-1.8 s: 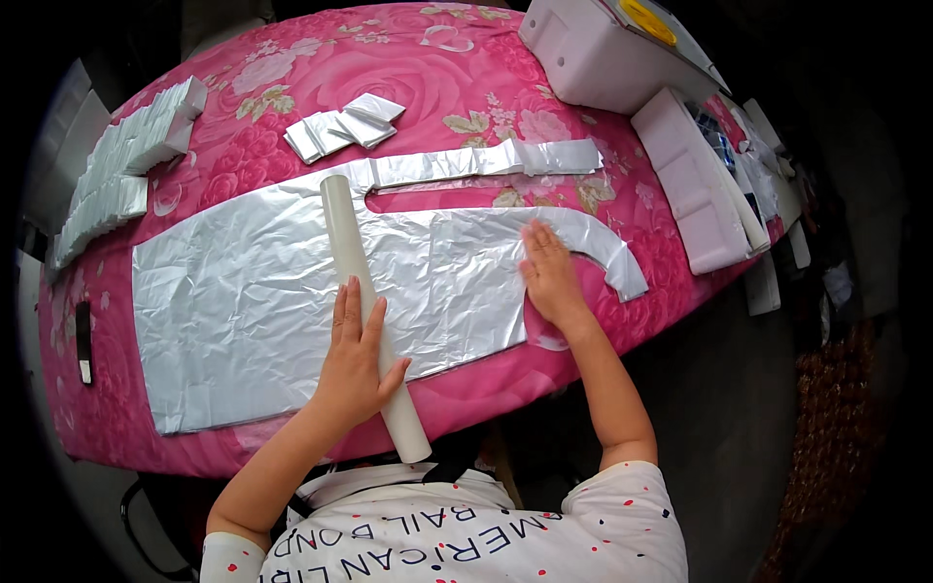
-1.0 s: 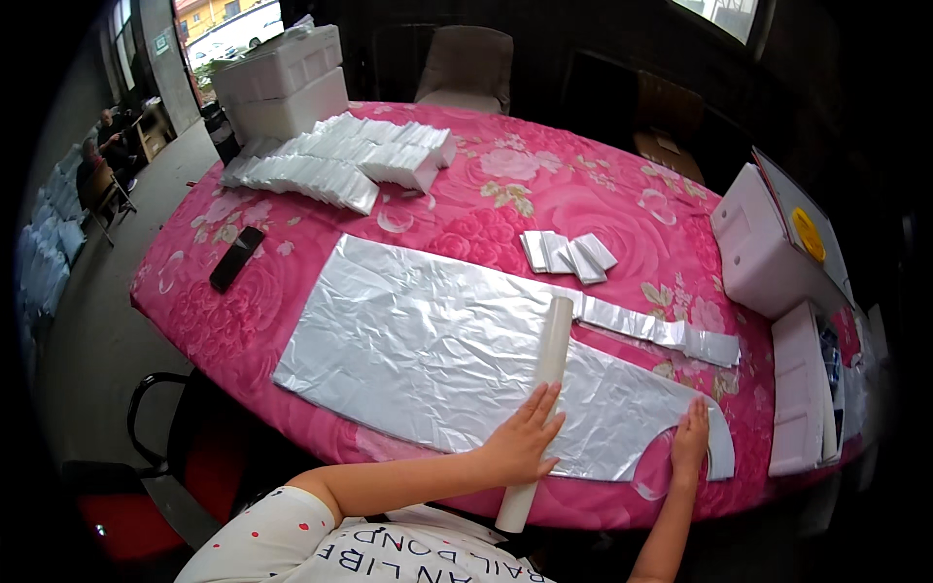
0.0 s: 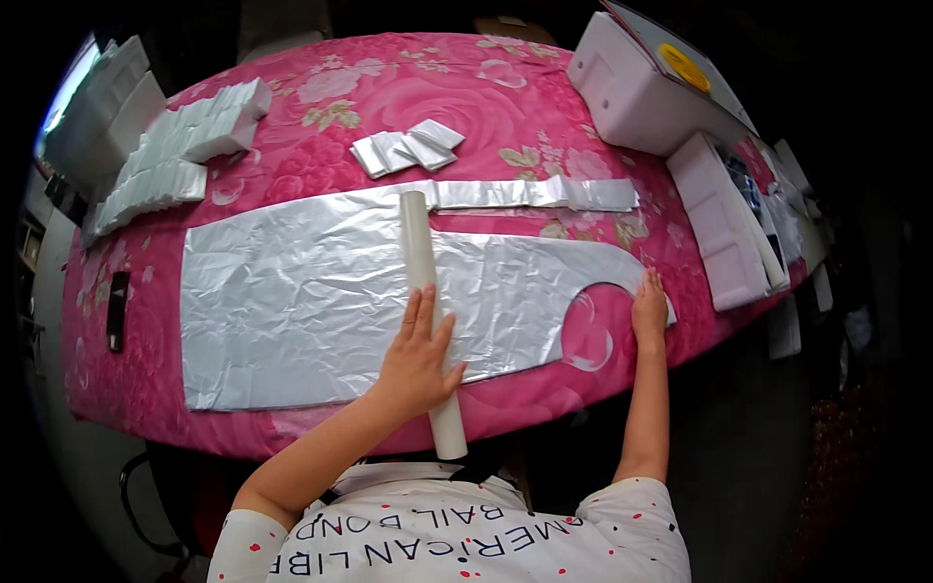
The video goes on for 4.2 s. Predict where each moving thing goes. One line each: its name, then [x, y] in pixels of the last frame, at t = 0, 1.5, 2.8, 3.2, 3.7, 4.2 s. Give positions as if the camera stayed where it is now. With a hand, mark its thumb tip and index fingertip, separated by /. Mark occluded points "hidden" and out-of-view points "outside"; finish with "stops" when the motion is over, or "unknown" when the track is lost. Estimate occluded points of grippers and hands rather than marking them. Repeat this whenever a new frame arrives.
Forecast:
thin translucent plastic apron: [394, 299] [406, 310] [366, 298] [361, 301] [362, 298] [356, 292]
left hand: [460, 364]/[449, 316] [417, 350]/[422, 344] [408, 322]/[408, 282] [416, 341]/[414, 291] stops
right hand: [640, 286]/[647, 269] [456, 354]/[476, 319] [438, 442]/[460, 441] [435, 314]/[452, 337] [545, 164]/[534, 156] [506, 135]/[489, 119]

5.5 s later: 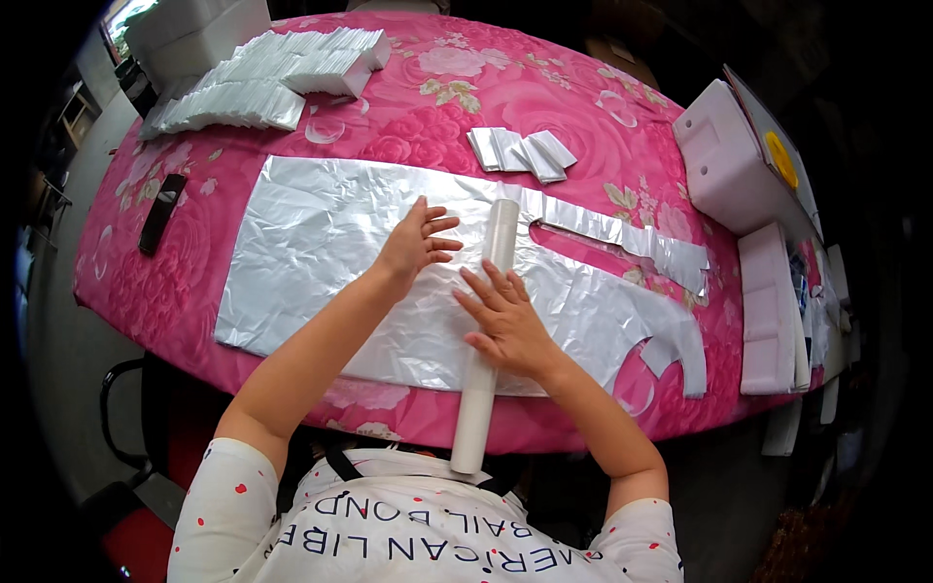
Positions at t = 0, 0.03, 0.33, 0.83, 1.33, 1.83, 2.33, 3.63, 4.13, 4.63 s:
white plastic tube: [487, 335] [477, 332] [361, 301] [282, 294] [267, 297] [336, 285] [352, 310] [351, 403] [321, 424] [426, 327]
thin translucent plastic apron: [394, 277] [396, 274] [358, 274] [289, 256] [266, 244] [347, 221] [364, 257] [385, 356] [506, 294] [465, 299]
left hand: [415, 196]/[442, 213] [396, 198]/[424, 211] [221, 263]/[262, 262] [261, 387]/[244, 354] [267, 407]/[294, 372] [331, 389]/[338, 373] [344, 424]/[378, 392] [317, 430]/[340, 457] [282, 465]/[302, 464] [404, 349]/[417, 308]
right hand: [457, 340]/[450, 296] [432, 340]/[424, 295] [311, 408]/[283, 372] [262, 294]/[253, 251] [253, 241]/[268, 222] [308, 232]/[330, 206] [345, 233]/[364, 209] [444, 281]/[450, 293] [592, 228]/[588, 238] [533, 216]/[531, 228]

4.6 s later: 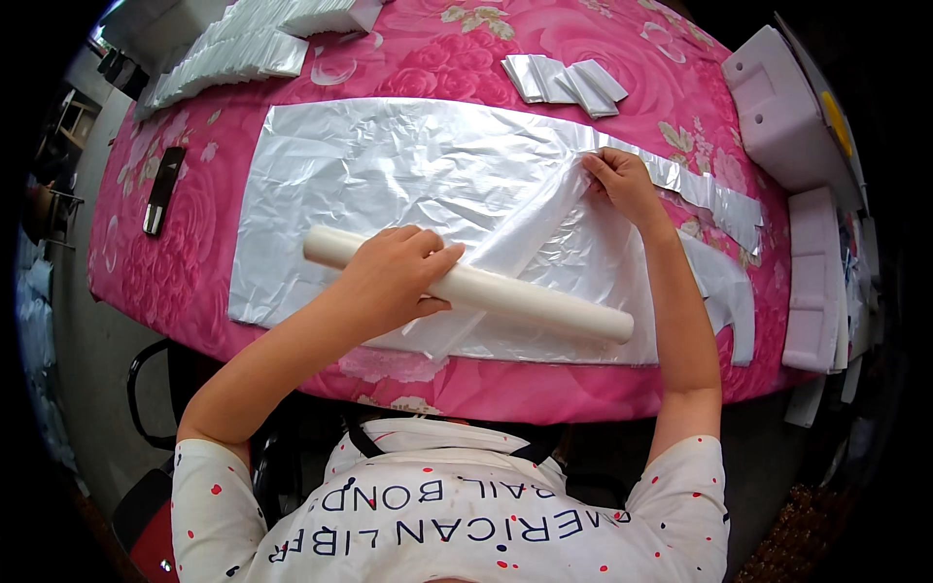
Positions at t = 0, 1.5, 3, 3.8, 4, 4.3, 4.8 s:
white plastic tube: [469, 286] [513, 294] [543, 167] stops
thin translucent plastic apron: [510, 248] [501, 251] [513, 231] [506, 232] [508, 229] [496, 300] [495, 258]
left hand: [445, 312]/[459, 263] [497, 417]/[510, 351] [486, 300]/[475, 234] [487, 285]/[504, 246] [483, 280]/[504, 252] [458, 343]/[499, 312] [480, 275]/[463, 225]
right hand: [587, 156]/[584, 170] [546, 314]/[530, 275] [523, 273]/[523, 286] [527, 283]/[516, 238] [540, 273]/[518, 242] [524, 324]/[507, 309] [519, 267]/[526, 285]

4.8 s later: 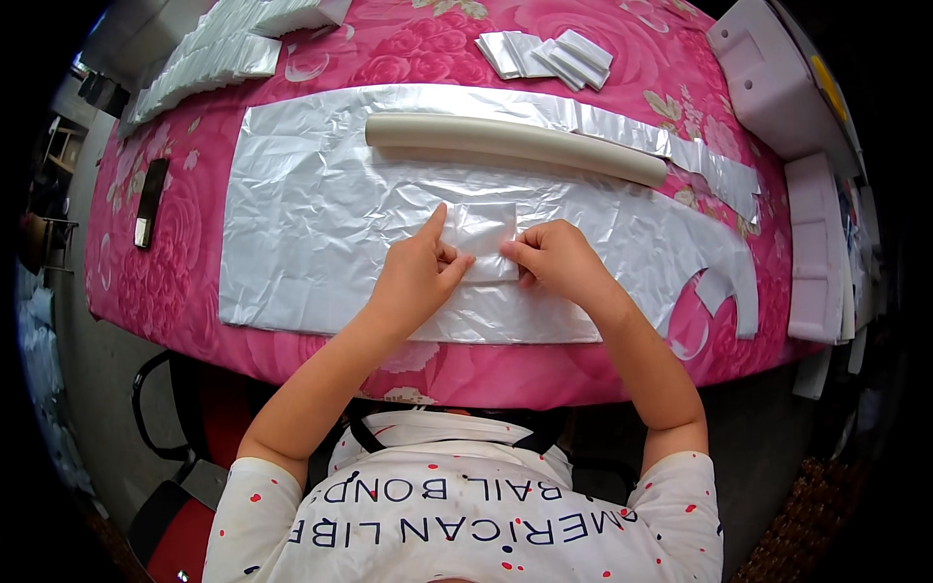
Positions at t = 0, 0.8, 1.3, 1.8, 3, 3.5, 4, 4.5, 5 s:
thin translucent plastic apron: [485, 242] [495, 241] [432, 302] [356, 367] [586, 47] stops
left hand: [465, 258]/[444, 210] [520, 290]/[484, 200] [353, 389]/[366, 387] [358, 386]/[355, 366] [376, 328]/[365, 262] [371, 321]/[358, 254] [356, 316]/[342, 251] [364, 305]/[355, 241] [379, 296]/[367, 235]
right hand: [506, 248]/[514, 266] [532, 274]/[545, 261] [377, 313]/[380, 251] [381, 354]/[376, 343] [376, 310]/[378, 253] [555, 248]/[578, 205] [707, 256]/[724, 232] [725, 277]/[752, 249] unknown

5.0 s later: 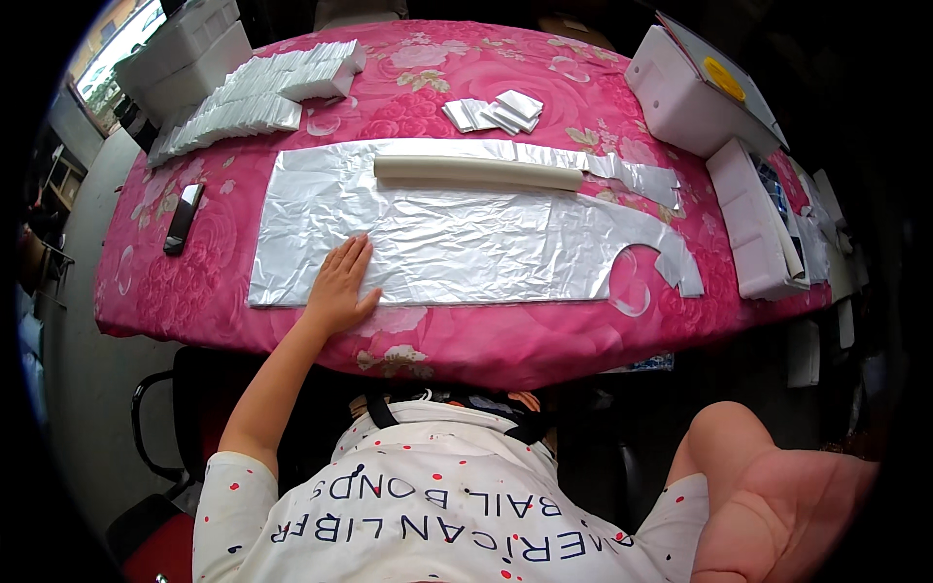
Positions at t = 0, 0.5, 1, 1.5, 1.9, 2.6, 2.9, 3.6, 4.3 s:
white plastic tube: [480, 171] [480, 171] [486, 173] [466, 264] [655, 242] [471, 261] [480, 260] [500, 258] [490, 260]
thin translucent plastic apron: [445, 233] [445, 233] [445, 233] [445, 233] [445, 233] [445, 233] [445, 233] [459, 240] [459, 264]
right hand: [718, 514]/[751, 495] [466, 338]/[453, 311] [489, 191]/[479, 161] [460, 272]/[452, 217] [646, 230]/[664, 201] [478, 255]/[489, 224] [592, 238]/[602, 213] [576, 243]/[588, 243] [592, 254]/[581, 244]

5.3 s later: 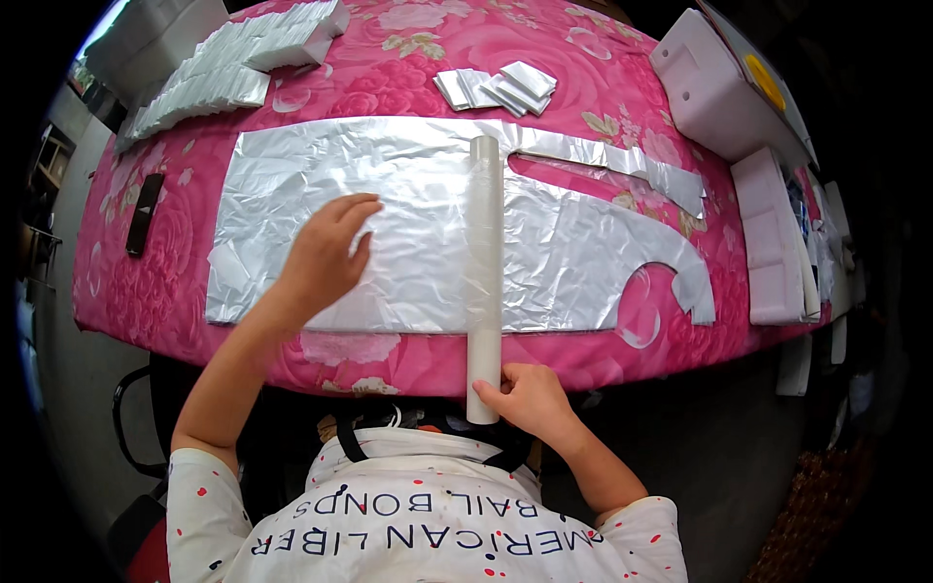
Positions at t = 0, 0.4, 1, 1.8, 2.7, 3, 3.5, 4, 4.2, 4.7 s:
white plastic tube: [484, 277] [485, 279] [482, 275] [482, 275] [482, 275] [453, 275] [252, 276] [227, 282] [247, 278] [348, 286]
thin translucent plastic apron: [408, 233] [402, 230] [393, 230] [386, 222] [385, 231] [382, 236] [307, 219] [276, 222] [316, 196] [400, 195]
left hand: [357, 236]/[372, 206] [461, 275]/[463, 226] [457, 277]/[461, 229] [462, 277]/[466, 227] [431, 134]/[460, 156] [359, 136]/[398, 152] [172, 339]/[203, 327] [250, 373]/[231, 334] [237, 392]/[291, 361] [362, 401]/[372, 376]
right hand: [475, 385]/[500, 393] [487, 350]/[503, 363] [552, 122]/[538, 116] [280, 181]/[280, 168] [504, 308]/[504, 260] [431, 326]/[418, 263] [283, 310]/[262, 272] [211, 267]/[228, 212] [236, 233]/[256, 215] [334, 255]/[341, 221]

